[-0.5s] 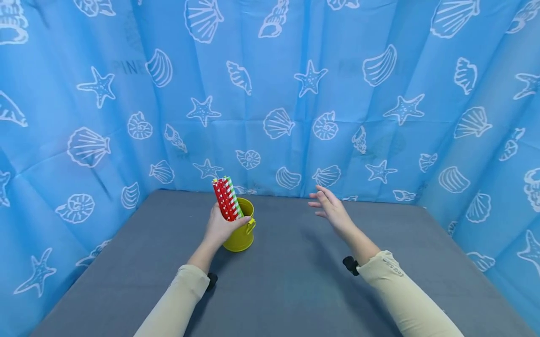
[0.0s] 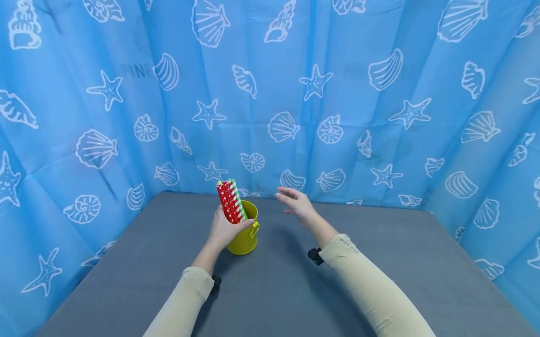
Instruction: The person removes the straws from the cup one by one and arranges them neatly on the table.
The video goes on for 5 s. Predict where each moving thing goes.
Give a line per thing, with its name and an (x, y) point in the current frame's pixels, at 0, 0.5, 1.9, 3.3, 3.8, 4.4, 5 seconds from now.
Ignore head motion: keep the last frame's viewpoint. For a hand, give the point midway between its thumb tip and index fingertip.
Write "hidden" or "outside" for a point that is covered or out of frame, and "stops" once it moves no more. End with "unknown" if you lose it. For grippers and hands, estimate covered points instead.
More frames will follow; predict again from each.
light green and white striped straw: (239, 200) (240, 200) (253, 196) (293, 190) (295, 201) (292, 217) (293, 224)
right hand: (282, 192) (249, 195) (252, 193) (296, 172) (295, 190) (293, 207) (293, 215)

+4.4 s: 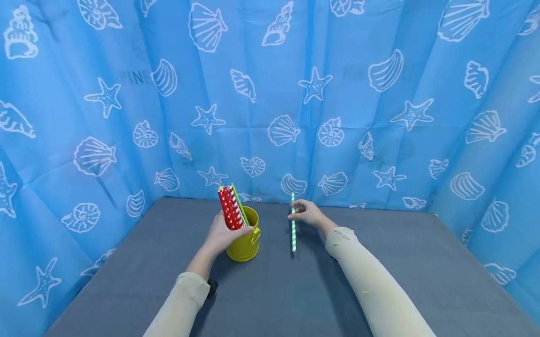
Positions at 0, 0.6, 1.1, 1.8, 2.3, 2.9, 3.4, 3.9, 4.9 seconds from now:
right hand: (294, 211) (295, 219) (298, 218) (298, 226) unknown

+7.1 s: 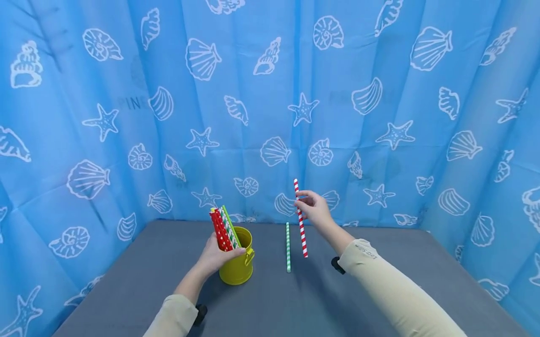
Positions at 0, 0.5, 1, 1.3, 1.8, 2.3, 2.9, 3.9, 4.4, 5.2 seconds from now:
red and white striped straw: (300, 218) (304, 228) (303, 238) (303, 241) (300, 240) (298, 244) (298, 246) (300, 247) (298, 247) (293, 246)
right hand: (300, 198) (306, 216) (305, 228) (303, 232) (302, 236) (299, 237) (300, 246) (304, 245) (304, 243) (273, 216)

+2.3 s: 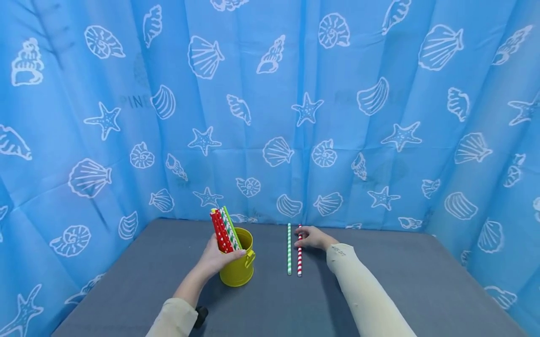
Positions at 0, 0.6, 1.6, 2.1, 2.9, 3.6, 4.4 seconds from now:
red and white striped straw: (300, 250) (299, 252) (301, 253) (299, 253) (292, 260) stops
right hand: (301, 239) (302, 248) (306, 248) (306, 245) (274, 218) (235, 225) (227, 231)

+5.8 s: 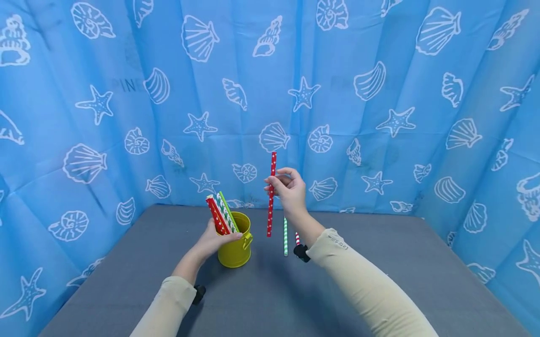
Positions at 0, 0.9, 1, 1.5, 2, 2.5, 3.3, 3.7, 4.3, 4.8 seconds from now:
red straw with white dots: (272, 194) (301, 209) (303, 211) (313, 219) (312, 232) stops
right hand: (277, 176) (300, 198) (303, 200) (312, 209) (313, 221) (311, 224) (311, 227) stops

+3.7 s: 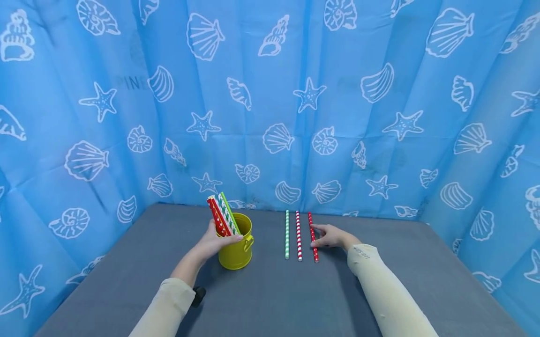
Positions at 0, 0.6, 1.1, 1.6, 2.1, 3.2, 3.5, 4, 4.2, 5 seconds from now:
right hand: (316, 235) (314, 235) (315, 233) (319, 228) (302, 206) (226, 217) (223, 221) (223, 226) (225, 227) (232, 216)

